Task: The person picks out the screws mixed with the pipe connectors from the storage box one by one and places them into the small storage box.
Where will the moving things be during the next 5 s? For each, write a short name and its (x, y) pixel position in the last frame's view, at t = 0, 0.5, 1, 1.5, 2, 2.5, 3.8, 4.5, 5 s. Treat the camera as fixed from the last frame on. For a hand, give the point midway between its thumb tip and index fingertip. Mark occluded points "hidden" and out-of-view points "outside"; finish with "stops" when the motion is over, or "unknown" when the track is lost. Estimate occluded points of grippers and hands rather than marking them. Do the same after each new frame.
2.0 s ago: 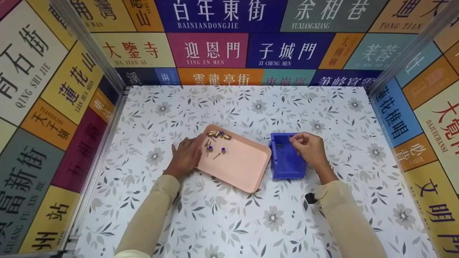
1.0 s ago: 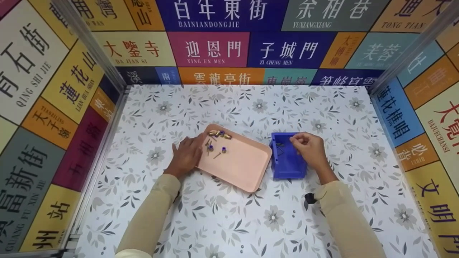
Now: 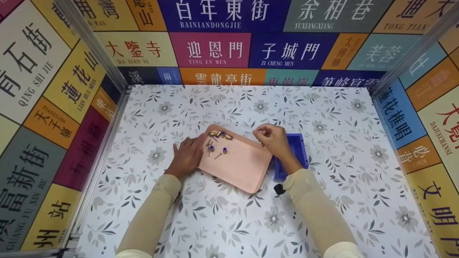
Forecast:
thin dark screw: (218, 156) (218, 156) (218, 156) (217, 157) (217, 156) (218, 153) (222, 147) (243, 139) (273, 135)
right hand: (258, 130) (234, 137) (226, 143) (222, 149) (222, 150) (223, 152) (227, 143) (249, 136) (279, 131)

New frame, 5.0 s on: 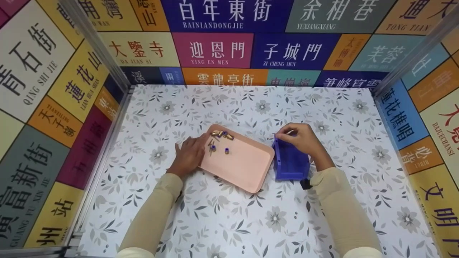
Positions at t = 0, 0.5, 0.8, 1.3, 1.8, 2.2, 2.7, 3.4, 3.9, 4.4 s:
thin dark screw: (275, 135) (292, 141) hidden hidden hidden hidden hidden hidden hidden hidden
right hand: (281, 131) (298, 137) (299, 139) (298, 139) (295, 138) (285, 136) (268, 133) (244, 131) (230, 134) (221, 133)

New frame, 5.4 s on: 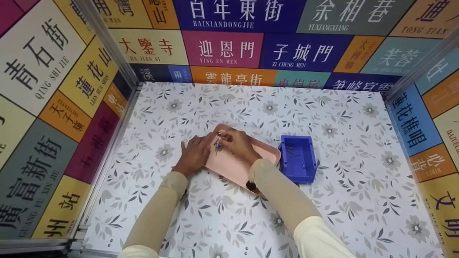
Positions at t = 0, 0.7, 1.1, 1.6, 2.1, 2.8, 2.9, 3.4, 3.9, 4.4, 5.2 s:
thin dark screw: (218, 141) (219, 141) (220, 141) (220, 141) (223, 139) (234, 132) (237, 130) (255, 126) (281, 129) (295, 137) (296, 142)
right hand: (225, 135) (225, 137) (226, 139) (226, 139) (229, 136) (240, 130) (243, 128) (262, 124) (286, 127) (300, 134) (303, 139)

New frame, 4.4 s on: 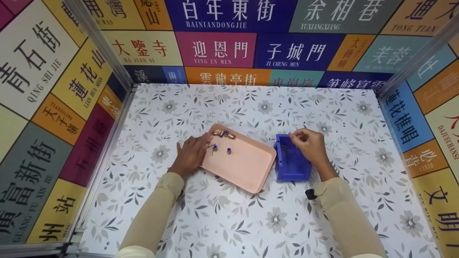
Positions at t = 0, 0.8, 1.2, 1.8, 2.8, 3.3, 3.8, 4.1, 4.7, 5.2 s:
right hand: (295, 133) (297, 137) (296, 137) (296, 138) (281, 133) (259, 131) (243, 131) (235, 132) (223, 136) (216, 140)

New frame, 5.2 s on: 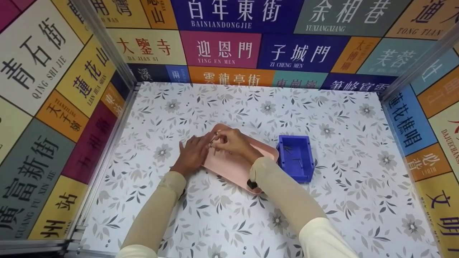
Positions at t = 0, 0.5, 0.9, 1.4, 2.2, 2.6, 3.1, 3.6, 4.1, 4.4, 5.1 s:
thin dark screw: (214, 152) (213, 151) (212, 151) (211, 151) (215, 148) (212, 148) (212, 148) (214, 147) (215, 147) (216, 146) (223, 137)
right hand: (219, 140) (215, 145) (217, 144) (216, 143) (220, 138) (216, 141) (217, 144) (219, 144) (220, 144) (223, 142) (229, 135)

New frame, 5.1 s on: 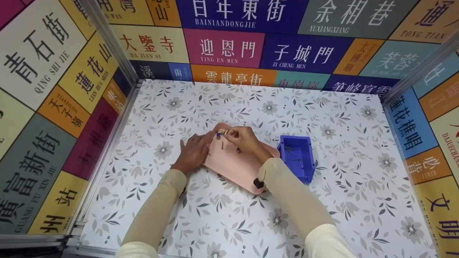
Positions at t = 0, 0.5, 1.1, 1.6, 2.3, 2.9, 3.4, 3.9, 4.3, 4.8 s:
thin dark screw: (224, 135) (239, 130) (258, 126) (279, 126) (296, 135) (298, 139) hidden hidden hidden hidden
right hand: (231, 134) (244, 129) (264, 125) (284, 125) (302, 133) (304, 137) (303, 137) (286, 136) (263, 134) (241, 133)

